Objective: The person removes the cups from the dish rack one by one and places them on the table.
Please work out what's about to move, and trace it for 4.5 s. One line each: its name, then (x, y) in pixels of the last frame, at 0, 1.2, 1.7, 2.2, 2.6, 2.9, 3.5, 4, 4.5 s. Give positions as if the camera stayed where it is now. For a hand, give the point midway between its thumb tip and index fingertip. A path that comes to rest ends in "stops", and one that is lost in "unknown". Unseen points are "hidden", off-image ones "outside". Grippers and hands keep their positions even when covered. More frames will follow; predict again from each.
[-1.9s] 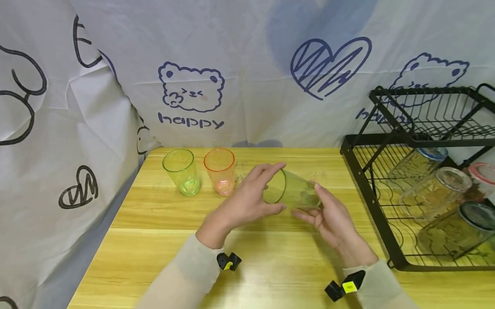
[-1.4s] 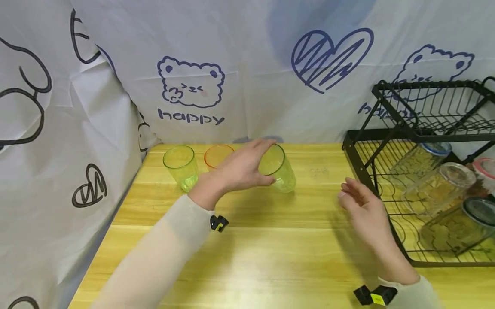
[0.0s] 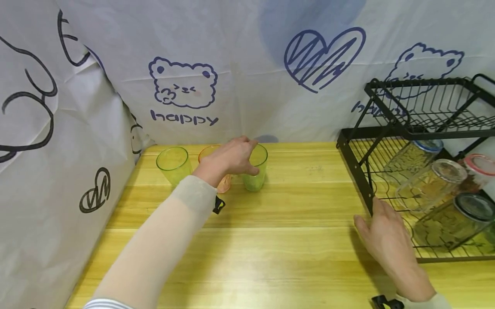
right hand: (359, 203) (360, 204) (363, 201) (371, 200) (367, 206) (365, 207) (372, 205) (409, 188) (452, 181)

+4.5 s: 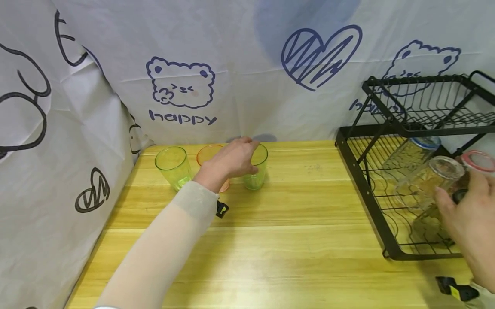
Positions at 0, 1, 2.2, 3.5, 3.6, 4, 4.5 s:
dark gray translucent cup: (439, 220) (437, 220) (439, 212) (371, 170) (366, 169) (345, 169) (326, 170)
right hand: (449, 177) (443, 190) (445, 181) (367, 160) (364, 159) (351, 160) (339, 162)

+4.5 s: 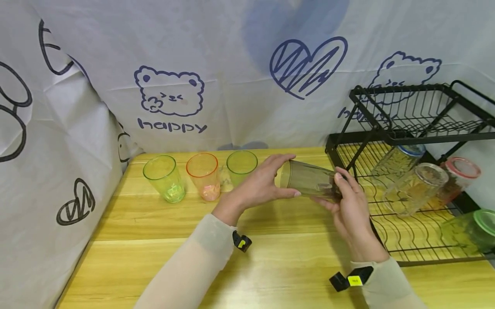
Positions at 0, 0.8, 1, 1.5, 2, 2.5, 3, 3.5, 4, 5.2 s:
dark gray translucent cup: (309, 180) (308, 180) (305, 176) (292, 172) (289, 173) stops
left hand: (295, 172) (299, 170) (299, 167) (293, 163) (292, 163) stops
right hand: (328, 169) (324, 177) (325, 180) (356, 198) (360, 213) (358, 219) stops

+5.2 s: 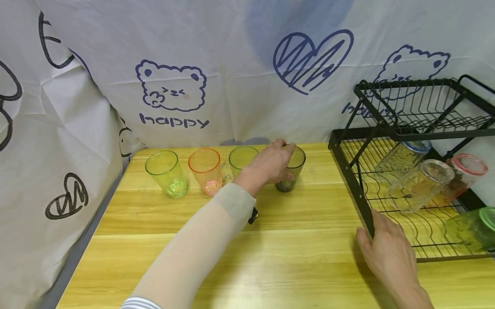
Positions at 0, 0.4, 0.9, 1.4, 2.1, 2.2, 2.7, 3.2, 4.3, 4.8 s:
clear colorless cup: (422, 185) (422, 185) (422, 185) (422, 185) (422, 185) (422, 185) (419, 184) (418, 184) (414, 183) (407, 184)
right hand: (360, 215) (361, 214) (360, 214) (367, 207) (402, 175) (408, 172) (420, 163) (417, 163) (410, 160) (410, 161)

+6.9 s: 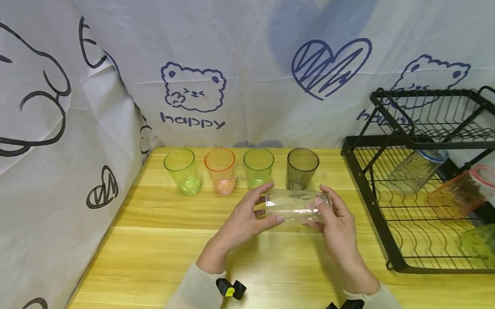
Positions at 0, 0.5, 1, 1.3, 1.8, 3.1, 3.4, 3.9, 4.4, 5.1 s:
clear colorless cup: (297, 207) (289, 209) (286, 211) (285, 212) (264, 213) (172, 209) (170, 207) stops
left hand: (276, 197) (273, 201) (272, 202) (274, 204) (254, 204) (175, 192) (173, 191) (172, 190) (171, 189) (168, 190)
right hand: (313, 189) (306, 192) (303, 193) (306, 195) (353, 197) (369, 218) stops

